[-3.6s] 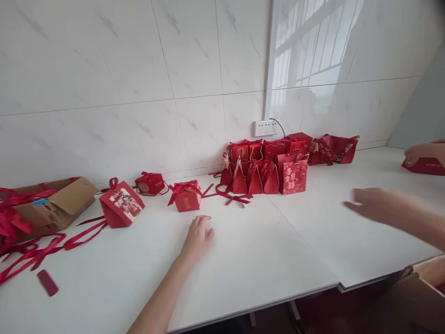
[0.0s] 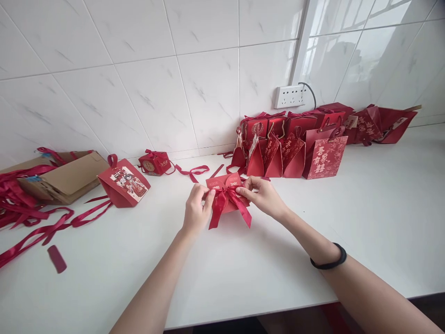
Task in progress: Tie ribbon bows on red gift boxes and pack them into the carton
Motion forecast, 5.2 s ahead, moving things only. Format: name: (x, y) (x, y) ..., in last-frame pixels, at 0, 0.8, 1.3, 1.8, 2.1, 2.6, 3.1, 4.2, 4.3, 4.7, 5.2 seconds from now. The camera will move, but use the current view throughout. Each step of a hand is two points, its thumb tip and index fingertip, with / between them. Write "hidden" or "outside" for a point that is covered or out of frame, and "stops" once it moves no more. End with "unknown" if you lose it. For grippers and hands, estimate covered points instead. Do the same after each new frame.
red gift box with ribbon bow: (226, 194) (226, 194) (226, 195) (227, 194) (224, 195) (216, 191) (215, 190) (227, 191) (228, 191) (226, 193) (224, 195)
left hand: (212, 190)/(208, 200) (209, 189)/(203, 204) (221, 194)/(205, 179) (224, 196)/(215, 181) (224, 191)/(213, 183) (216, 187)/(201, 180) (216, 187)/(200, 181) (216, 194)/(213, 189) (215, 191)/(214, 193) (212, 187)/(209, 198) (206, 185)/(206, 198)
right hand: (236, 188)/(247, 194) (240, 185)/(251, 194) (238, 187)/(248, 196) (231, 198)/(246, 190) (231, 203)/(243, 194) (230, 196)/(238, 202) (231, 210)/(242, 205) (241, 181)/(251, 194) stops

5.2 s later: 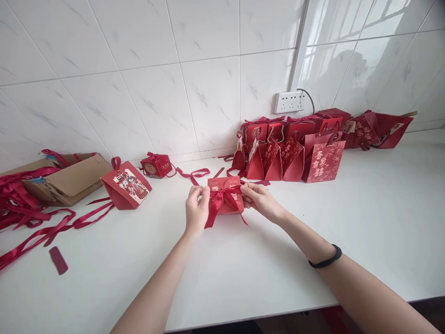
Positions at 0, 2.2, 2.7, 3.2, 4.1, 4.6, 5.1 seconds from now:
red gift box with ribbon bow: (225, 197) outside outside outside hidden hidden hidden
red triangular gift box with couple illustration: (126, 186) hidden hidden hidden (127, 187) (144, 183) (229, 210)
right hand: (240, 185)/(249, 197) outside unknown

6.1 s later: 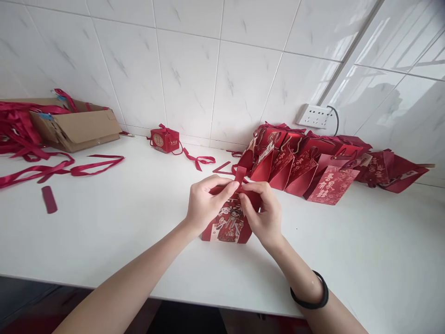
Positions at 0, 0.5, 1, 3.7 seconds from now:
red triangular gift box with couple illustration: (229, 217) (229, 219) (229, 217) (236, 207)
left hand: (237, 183)/(237, 188) (235, 183)/(234, 190) (233, 186)/(234, 190) (226, 181)/(231, 190)
right hand: (243, 193)/(241, 191) (243, 192)/(242, 194) (240, 193)/(243, 193) (259, 189)/(245, 187)

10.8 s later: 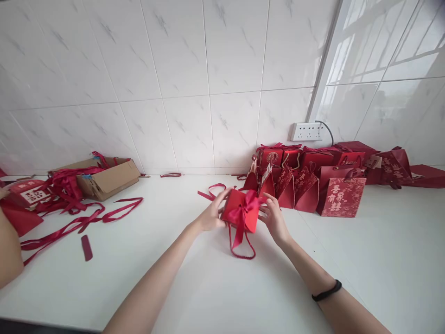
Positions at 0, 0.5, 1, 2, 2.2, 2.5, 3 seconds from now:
small red cube gift box with cord handle: (241, 211) (239, 217) (241, 216) (231, 216) stops
left hand: (232, 225)/(233, 188) (231, 231)/(229, 197) (239, 239)/(231, 197) (228, 210)/(222, 200) (227, 210)/(223, 200) (235, 216)/(226, 201) (235, 218)/(227, 201)
right hand: (266, 198)/(261, 195) (250, 210)/(249, 200) (255, 204)/(257, 210) (243, 219)/(252, 221) (242, 229)/(254, 230) (242, 233)/(255, 236) (246, 220)/(248, 243)

